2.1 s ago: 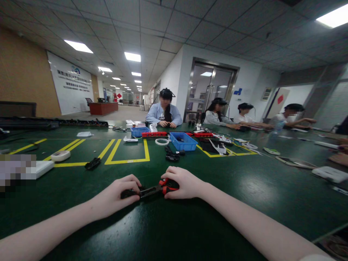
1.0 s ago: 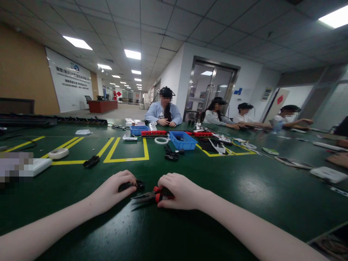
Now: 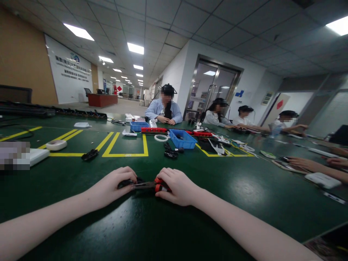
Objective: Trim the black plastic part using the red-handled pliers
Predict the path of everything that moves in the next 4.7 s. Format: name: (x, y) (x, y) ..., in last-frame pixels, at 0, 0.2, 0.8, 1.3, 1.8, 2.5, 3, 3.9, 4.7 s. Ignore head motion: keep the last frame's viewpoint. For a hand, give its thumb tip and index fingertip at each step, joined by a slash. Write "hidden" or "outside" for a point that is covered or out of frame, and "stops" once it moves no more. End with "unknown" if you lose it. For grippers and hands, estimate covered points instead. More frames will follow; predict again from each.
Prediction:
red-handled pliers: (154, 186) (156, 181) (156, 182) (157, 183) (158, 182) (157, 183) (157, 183) (158, 182) (161, 180)
left hand: (134, 184)/(135, 186) (135, 186)/(136, 186) (135, 185)/(135, 186) (135, 185)/(138, 185) (135, 185)/(140, 183) (135, 186)/(139, 183) (134, 186)/(140, 184) (135, 186)/(140, 183) (133, 185)/(141, 181)
right hand: (156, 196)/(158, 182) (157, 191)/(159, 178) (158, 192)/(159, 179) (159, 191)/(160, 180) (160, 192)/(160, 180) (158, 191)/(159, 182) (159, 192)/(160, 181) (161, 191)/(161, 180) (162, 191)/(164, 180)

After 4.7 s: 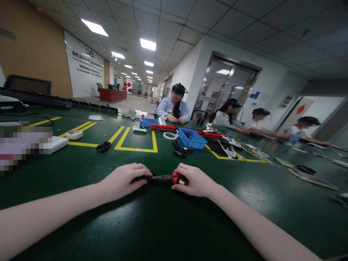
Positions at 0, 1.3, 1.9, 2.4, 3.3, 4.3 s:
left hand: (145, 180)/(153, 176) (145, 180)/(149, 178) (145, 182)/(150, 179) (144, 184)/(147, 182) stops
right hand: (172, 189)/(175, 178) (169, 187)/(172, 175) stops

